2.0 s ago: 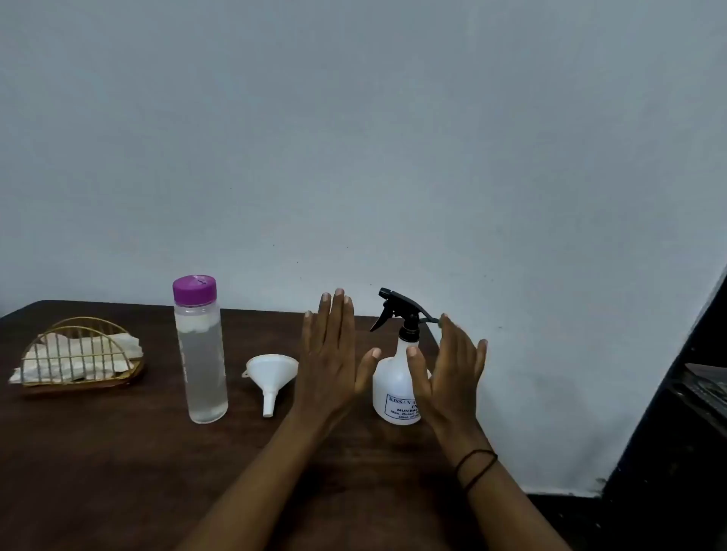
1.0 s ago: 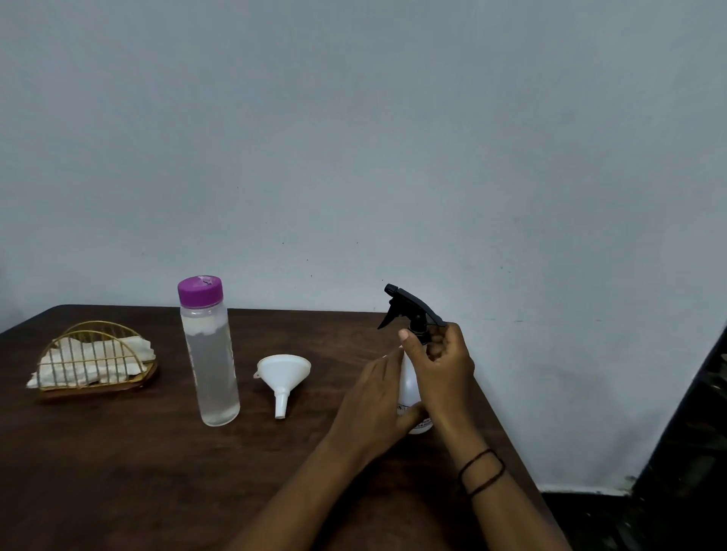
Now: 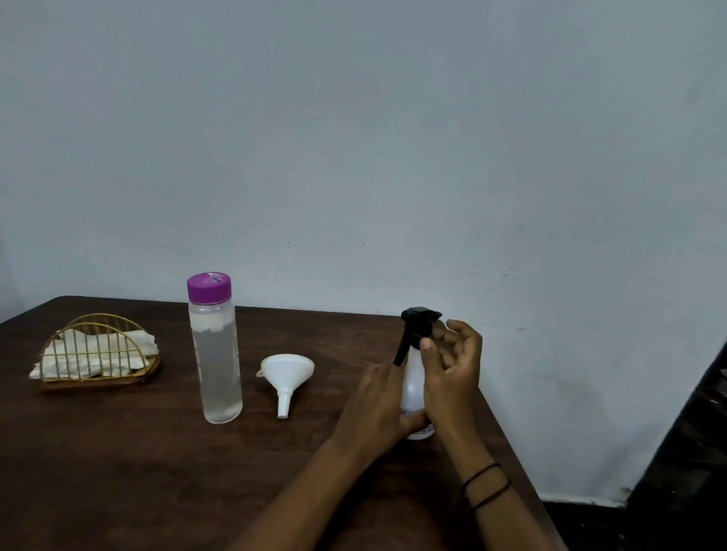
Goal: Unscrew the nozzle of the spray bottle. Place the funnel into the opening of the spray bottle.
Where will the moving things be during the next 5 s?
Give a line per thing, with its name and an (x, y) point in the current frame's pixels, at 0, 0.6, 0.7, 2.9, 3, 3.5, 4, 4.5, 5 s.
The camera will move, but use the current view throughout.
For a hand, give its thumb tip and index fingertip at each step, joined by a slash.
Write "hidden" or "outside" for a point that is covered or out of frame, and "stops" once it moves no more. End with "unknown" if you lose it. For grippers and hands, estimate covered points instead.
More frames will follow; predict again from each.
black spray nozzle with tube: (418, 322) (425, 328) (425, 327) (558, 295) (514, 298) (447, 379) (445, 383) (445, 389) (445, 389)
left hand: (435, 406)/(406, 369) (433, 406)/(412, 368) (434, 405)/(412, 366) (429, 409)/(405, 371) (425, 408)/(402, 373) (422, 410)/(394, 378) (418, 410)/(392, 381) (389, 367)/(368, 344) (326, 373)/(315, 371)
right hand: (424, 340)/(444, 321) (406, 342)/(428, 325) (411, 345)/(432, 320) (532, 288)/(553, 282) (499, 309)/(511, 300) (440, 391)/(463, 390) (436, 387)/(462, 392) (466, 371)/(482, 389) (426, 346)/(426, 354)

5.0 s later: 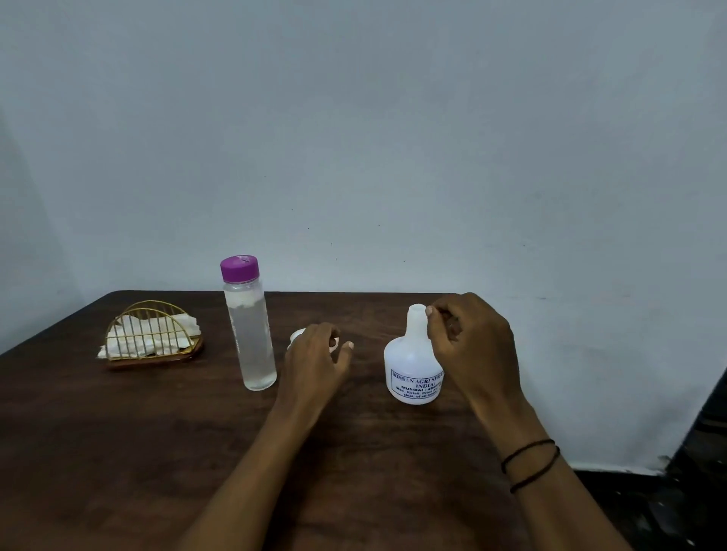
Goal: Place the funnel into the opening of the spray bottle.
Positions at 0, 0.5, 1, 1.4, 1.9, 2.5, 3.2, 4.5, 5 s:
white plastic funnel: (299, 339) (299, 339) (308, 346) (317, 313) (382, 290) (432, 273) (418, 286) (393, 286) (393, 286)
left hand: (349, 341)/(339, 340) (330, 347)/(316, 334) (322, 360)/(299, 340) (327, 332)/(316, 330) (387, 322)/(383, 309) (420, 362)/(395, 320) (419, 359)/(401, 327) (381, 344)/(375, 336) (274, 304)/(266, 301)
right hand: (438, 308)/(438, 317) (361, 358)/(366, 364) (337, 370)/(334, 370) (336, 353)/(344, 321) (382, 304)/(413, 267) (422, 294)/(460, 258) (413, 310)/(446, 266) (373, 329)/(420, 291) (324, 350)/(334, 320)

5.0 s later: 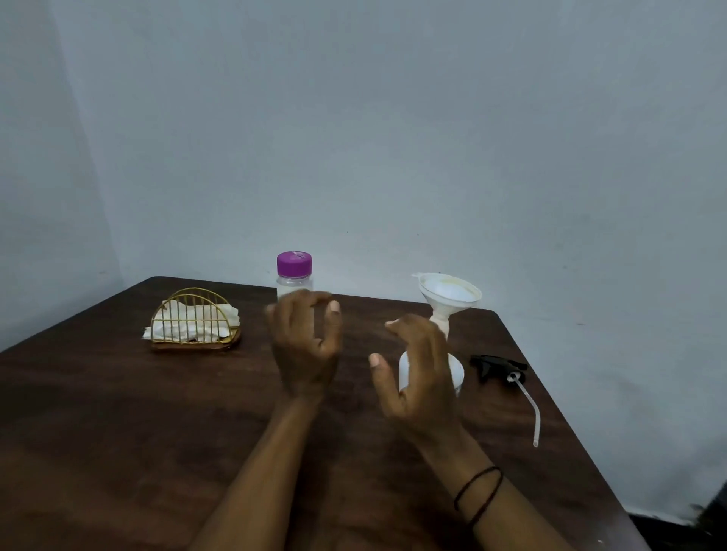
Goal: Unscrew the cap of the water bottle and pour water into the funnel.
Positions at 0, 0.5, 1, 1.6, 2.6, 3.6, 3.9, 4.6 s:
clear water bottle: (294, 309) (296, 319) (330, 337) (341, 342) stops
purple bottle cap: (294, 264) (297, 265) (333, 277) (345, 281) stops
left hand: (329, 302)/(319, 297) (323, 309)/(279, 291) (354, 326)/(316, 296) (370, 330)/(337, 301) (362, 331)/(338, 301) (361, 331)/(338, 301) (360, 332)/(338, 302) (362, 332)/(333, 295)
right hand: (378, 352)/(390, 323) (333, 344)/(335, 311) (312, 284)/(341, 258) (340, 273)/(366, 235) (326, 284)/(359, 250) (318, 285)/(353, 248) (341, 281)/(353, 251) (320, 282)/(349, 254)

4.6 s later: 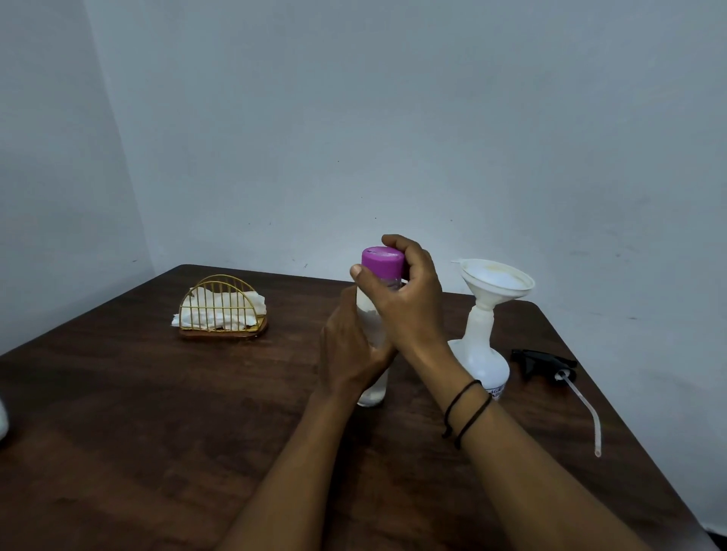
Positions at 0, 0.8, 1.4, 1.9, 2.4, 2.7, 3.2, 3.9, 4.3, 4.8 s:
clear water bottle: (375, 334) (345, 321) (344, 324) (351, 323) (394, 333) (450, 347) (588, 313) (629, 343) (640, 342) (644, 329)
purple bottle cap: (383, 261) (398, 257) (370, 353) (386, 365) stops
left hand: (398, 322)/(366, 282) (371, 306)/(336, 279) (369, 307)/(336, 285) (375, 300)/(347, 284) (415, 306)/(406, 282) (442, 288)/(459, 284) (427, 243)/(434, 265) (453, 261)/(455, 272) (455, 260)/(457, 272) (458, 258)/(460, 280)
right hand: (354, 267)/(384, 237) (384, 260)/(411, 235) (356, 364)/(363, 335) (375, 325)/(362, 308) (387, 334)/(399, 291) (431, 331)/(458, 288) (552, 300)/(578, 258) (586, 329)/(608, 314) (589, 333)/(595, 308) (596, 323)/(602, 298)

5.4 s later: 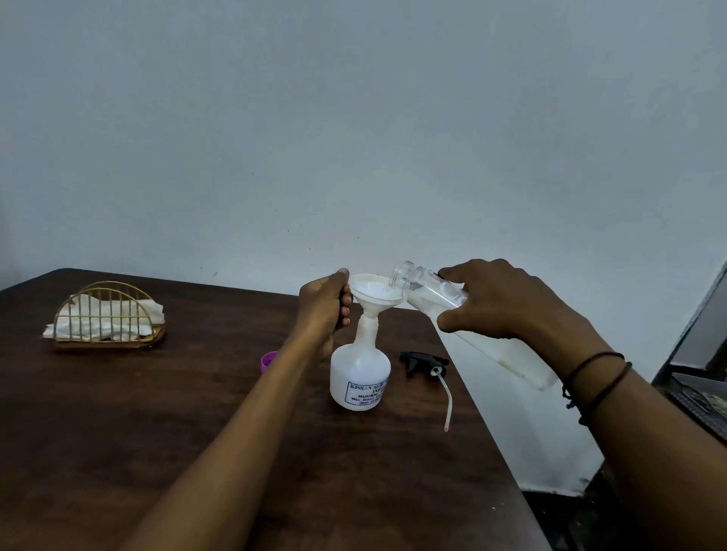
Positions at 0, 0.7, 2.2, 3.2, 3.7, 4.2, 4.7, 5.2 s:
clear water bottle: (477, 325) (478, 324) (480, 319) (481, 316) (483, 315) (484, 310) (485, 308) (488, 302)
right hand: (440, 320)/(435, 287) (438, 322)/(433, 281) (441, 322)/(436, 278) (442, 316)/(434, 273) (443, 313)/(433, 273) (442, 311)/(427, 268) (446, 308)/(429, 268) (449, 304)/(435, 270)

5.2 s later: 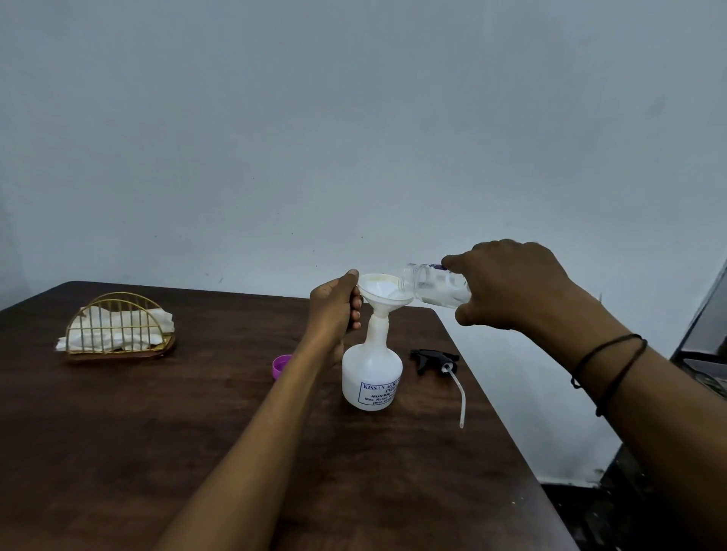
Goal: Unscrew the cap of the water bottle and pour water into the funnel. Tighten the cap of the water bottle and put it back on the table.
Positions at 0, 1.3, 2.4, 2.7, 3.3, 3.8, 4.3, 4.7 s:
clear water bottle: (499, 296) (483, 238) (453, 338) (414, 349) (318, 344) (308, 351) stops
purple bottle cap: (282, 366) (282, 366) (282, 366) (282, 366) (281, 342) (281, 285) (299, 297) (298, 296)
left hand: (357, 275)/(356, 295) (352, 271)/(353, 300) (333, 280)/(338, 308) (316, 321)/(301, 328) (300, 344)/(288, 326) (300, 287)/(284, 271) (311, 300)/(316, 275) (337, 287)/(304, 262)
right hand: (459, 300)/(444, 266) (476, 257)/(441, 239) (431, 329)/(455, 283) (390, 338)/(427, 294) (295, 344)/(343, 294) (288, 350)/(324, 310) (286, 354)/(325, 307) (292, 355)/(328, 310)

